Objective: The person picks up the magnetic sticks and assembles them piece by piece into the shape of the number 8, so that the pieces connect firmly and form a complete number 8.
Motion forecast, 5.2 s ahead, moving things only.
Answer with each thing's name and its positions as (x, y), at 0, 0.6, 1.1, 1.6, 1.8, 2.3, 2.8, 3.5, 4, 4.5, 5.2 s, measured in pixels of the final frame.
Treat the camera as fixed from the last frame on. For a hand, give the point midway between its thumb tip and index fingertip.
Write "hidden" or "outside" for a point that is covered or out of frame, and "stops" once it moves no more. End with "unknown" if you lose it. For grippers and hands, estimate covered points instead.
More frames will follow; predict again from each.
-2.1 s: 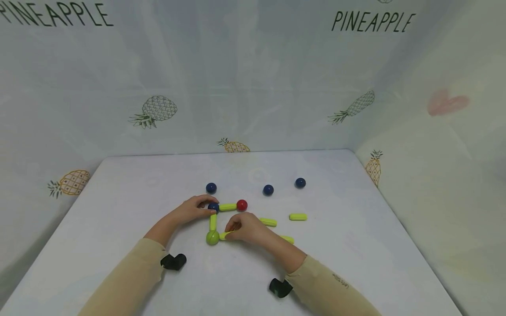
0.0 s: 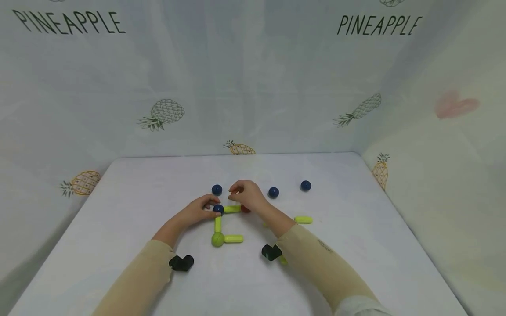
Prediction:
dark blue magnetic ball: (217, 190) (217, 190) (217, 190) (216, 190) (217, 190) (222, 187) (232, 190) (241, 198) (244, 208) (247, 217) (249, 222)
right hand: (229, 196) (223, 190) (218, 189) (215, 191) (216, 192) (221, 189) (229, 191) (238, 200) (240, 213) (243, 225) (242, 236)

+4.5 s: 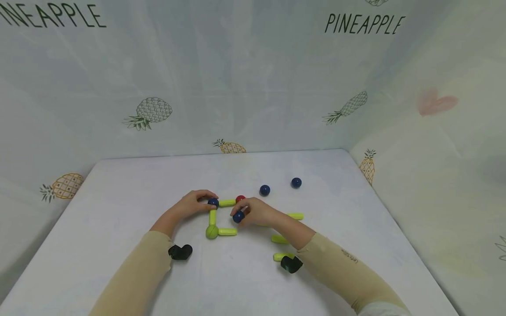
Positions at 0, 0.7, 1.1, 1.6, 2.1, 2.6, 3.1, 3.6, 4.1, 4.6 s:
dark blue magnetic ball: (239, 216) (241, 221) (241, 223) (241, 223) (242, 222) (243, 222) (242, 222) (242, 221) (243, 226) (243, 228)
right hand: (235, 224) (235, 235) (234, 237) (234, 237) (234, 236) (234, 234) (235, 232) (235, 230) (237, 233) (248, 230)

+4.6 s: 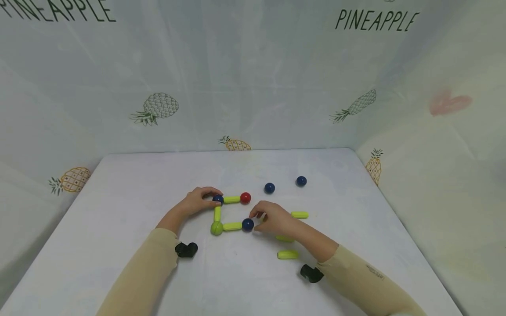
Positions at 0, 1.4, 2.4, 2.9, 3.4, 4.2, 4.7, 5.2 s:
lime green magnetic stick: (285, 239) (284, 237) (275, 228) (265, 213) (254, 206) (249, 207) stops
right hand: (252, 227) (281, 243) (272, 232) (261, 217) (250, 209) (246, 204) stops

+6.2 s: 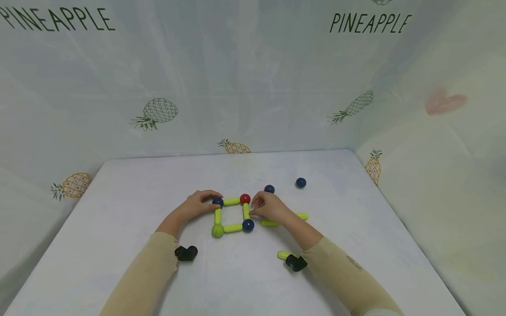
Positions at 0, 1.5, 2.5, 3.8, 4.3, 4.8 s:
magnetic stick and ball assembly: (232, 214) (232, 214) (240, 207) stops
lime green magnetic stick: (233, 228) (233, 228) (242, 220) hidden hidden (241, 220)
dark blue magnetic ball: (248, 226) (248, 226) (248, 226) (248, 226) (248, 226) (256, 212)
lime green magnetic stick: (247, 212) (247, 212) (254, 203) stops
lime green magnetic stick: (270, 223) (270, 219) (255, 223) (235, 239) (233, 239) (230, 234)
right hand: (251, 212) (267, 223) (254, 227) (232, 239) (231, 239) (236, 233)

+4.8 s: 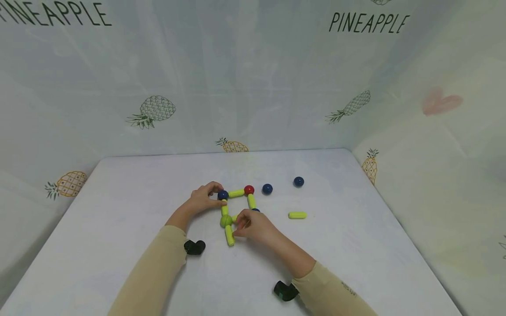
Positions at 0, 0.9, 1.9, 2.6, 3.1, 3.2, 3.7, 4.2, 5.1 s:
dark blue magnetic ball: (267, 189) (267, 189) (268, 189) (269, 192) (267, 196) (265, 197) (260, 203) (253, 211) (241, 231)
right hand: (234, 232) (264, 199) (266, 193) (267, 198) (267, 201) (266, 202) (260, 208) (253, 216) (239, 234)

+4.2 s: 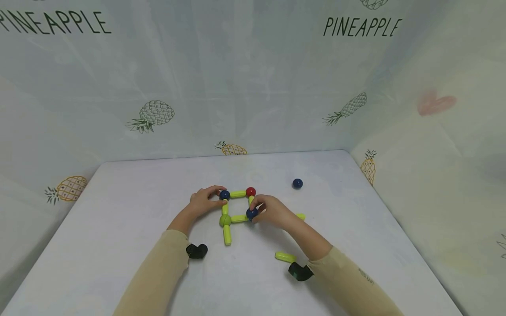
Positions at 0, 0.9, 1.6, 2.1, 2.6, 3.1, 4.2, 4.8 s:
dark blue magnetic ball: (252, 213) (240, 233) (235, 245) (232, 251) stops
right hand: (252, 218) (238, 237) (232, 250) (229, 256) (227, 257) (228, 256) (265, 250) (276, 256)

